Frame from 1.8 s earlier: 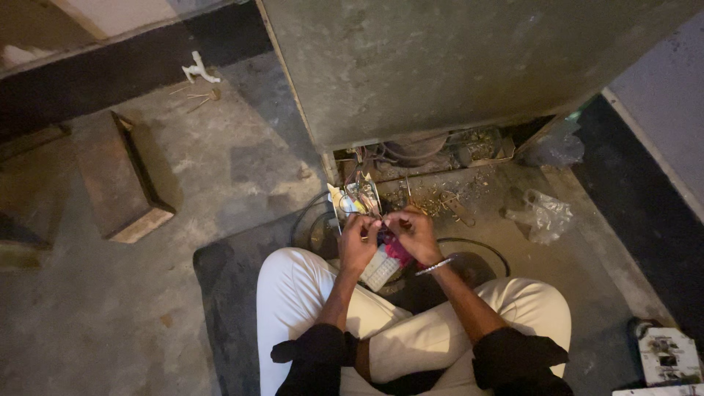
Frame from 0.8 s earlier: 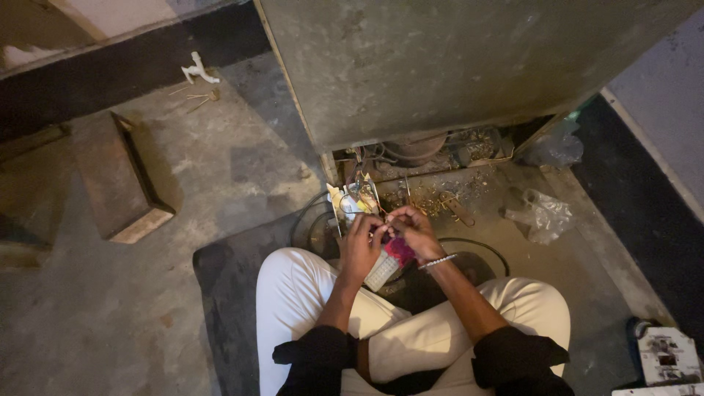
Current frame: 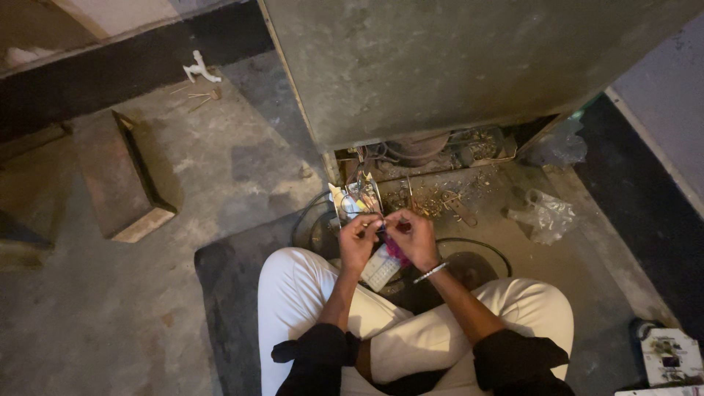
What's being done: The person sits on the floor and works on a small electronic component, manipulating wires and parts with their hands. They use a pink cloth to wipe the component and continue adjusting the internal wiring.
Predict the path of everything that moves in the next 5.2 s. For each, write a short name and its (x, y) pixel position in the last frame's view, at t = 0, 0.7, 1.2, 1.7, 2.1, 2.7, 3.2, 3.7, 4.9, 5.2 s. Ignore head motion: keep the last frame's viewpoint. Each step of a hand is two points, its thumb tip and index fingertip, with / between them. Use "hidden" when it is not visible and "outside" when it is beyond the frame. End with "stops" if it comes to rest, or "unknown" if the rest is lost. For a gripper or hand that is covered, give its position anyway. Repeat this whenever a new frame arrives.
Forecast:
right hand: (390, 228)/(390, 221) (383, 231)/(396, 227) (385, 237)/(393, 226) (388, 225)/(393, 216) (389, 219)/(387, 212) (390, 217)/(393, 201) (391, 218)/(394, 202) (389, 217)/(395, 198) (393, 216)/(389, 210) (390, 217)/(385, 211)

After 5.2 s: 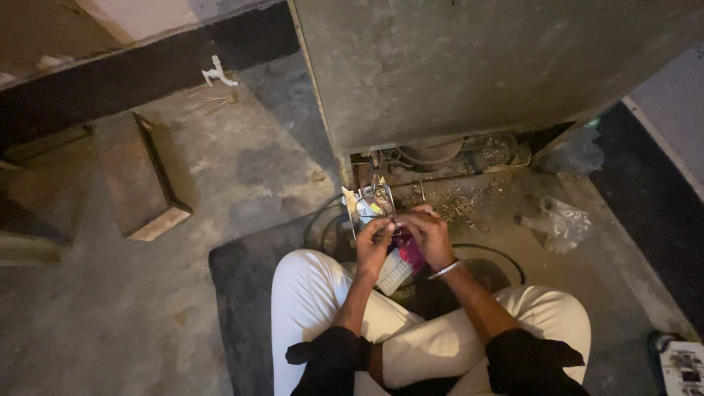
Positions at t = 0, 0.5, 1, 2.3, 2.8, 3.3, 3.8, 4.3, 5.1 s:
right hand: (404, 221)/(399, 216) (397, 230)/(395, 225) (395, 216)/(393, 211) (396, 217)/(390, 213) (396, 220)/(391, 215) (395, 220)/(391, 216) (398, 217)/(401, 205) (397, 218)/(401, 203) (395, 218)/(398, 198)

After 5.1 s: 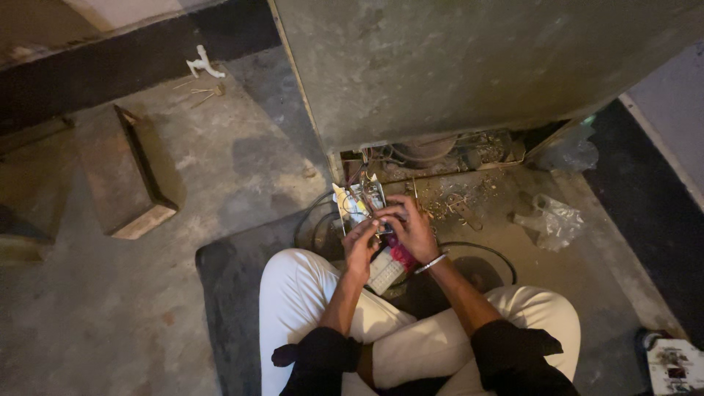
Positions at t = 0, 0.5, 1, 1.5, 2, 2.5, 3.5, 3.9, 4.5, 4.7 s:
right hand: (387, 217)/(391, 197) (385, 218)/(393, 193) (383, 222)/(385, 198) (381, 222)/(383, 199) (382, 223)/(379, 217) (386, 224)/(386, 218) stops

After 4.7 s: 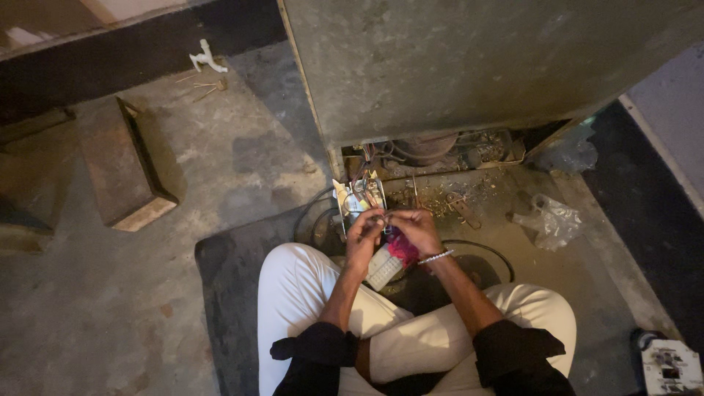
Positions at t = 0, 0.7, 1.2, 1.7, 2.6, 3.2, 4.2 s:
small electrical component with wires: (385, 219) (384, 221) (382, 221) (379, 222) (384, 226) (388, 236) (388, 236)
pink and white LED lamp: (391, 261) (391, 261) (391, 261) (391, 261) (391, 261) (399, 265) (399, 272)
left hand: (383, 223)/(382, 212) (382, 221)/(378, 211) (381, 222)/(377, 214) (378, 221)/(375, 214) (377, 227)/(370, 213) (382, 256)/(386, 235) (389, 257)/(390, 247)
right hand: (390, 220)/(387, 216) (389, 223)/(388, 215) (388, 225)/(385, 216) (382, 229)/(381, 220) (396, 231)/(395, 209) (404, 252)/(397, 227) (400, 257)/(390, 236)

